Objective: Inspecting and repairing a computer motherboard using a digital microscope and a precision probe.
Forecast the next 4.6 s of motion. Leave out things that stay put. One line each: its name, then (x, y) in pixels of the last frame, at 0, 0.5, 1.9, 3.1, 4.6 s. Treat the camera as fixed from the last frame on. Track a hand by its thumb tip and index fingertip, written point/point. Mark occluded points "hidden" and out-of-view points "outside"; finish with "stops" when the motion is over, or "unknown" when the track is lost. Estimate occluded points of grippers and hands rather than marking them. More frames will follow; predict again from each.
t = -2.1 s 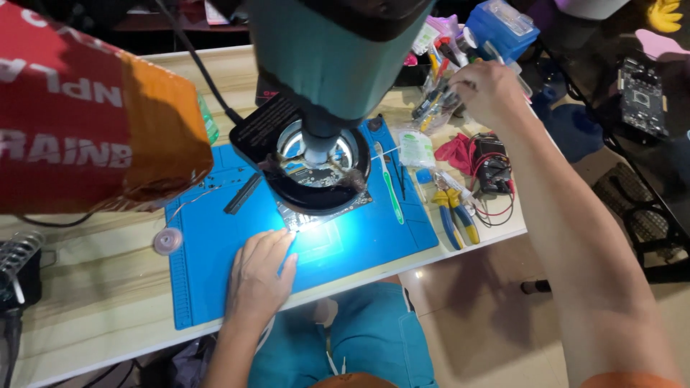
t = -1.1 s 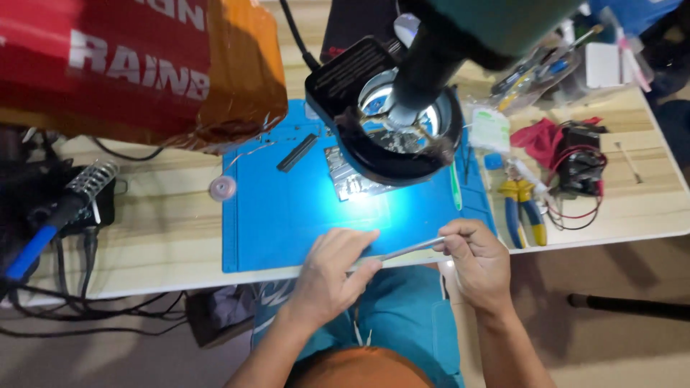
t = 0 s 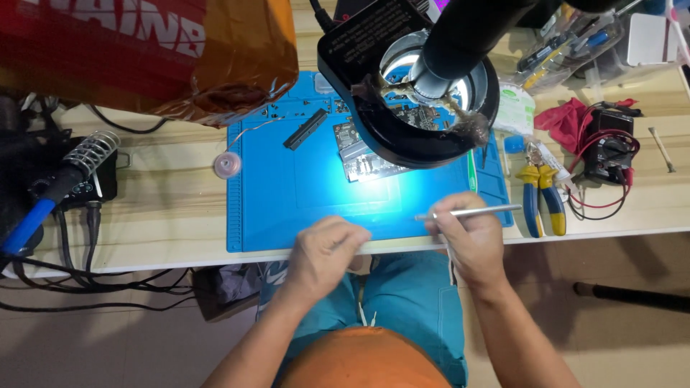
silver precision probe: (468, 212) hidden (401, 169) (405, 170) (408, 171)
left hand: (368, 232)/(369, 238) (356, 190)/(353, 177) (351, 189)/(351, 171) stops
right hand: (435, 210)/(432, 208) (382, 152)/(402, 153) (384, 167)/(384, 170) stops

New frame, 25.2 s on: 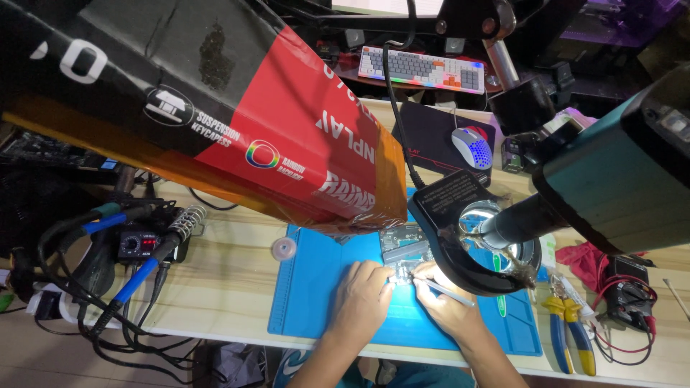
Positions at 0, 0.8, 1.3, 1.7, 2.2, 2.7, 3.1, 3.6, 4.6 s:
silver precision probe: (443, 290) (448, 291) (454, 290) (455, 294) (448, 295) (453, 296) (462, 283) (461, 284) hidden
left hand: (390, 288)/(392, 274) (390, 288)/(392, 273) (391, 288)/(392, 274) (393, 288)/(391, 277) (391, 286)/(389, 277) (392, 281)/(388, 267) (407, 292)/(394, 242) stops
right hand: (420, 276)/(417, 279) (422, 275)/(420, 277) (428, 275)/(424, 267) (429, 276)/(425, 275) (425, 281)/(421, 273) (429, 278)/(425, 269) (435, 266)/(431, 259) (431, 274)/(432, 268) (420, 279)/(420, 260)

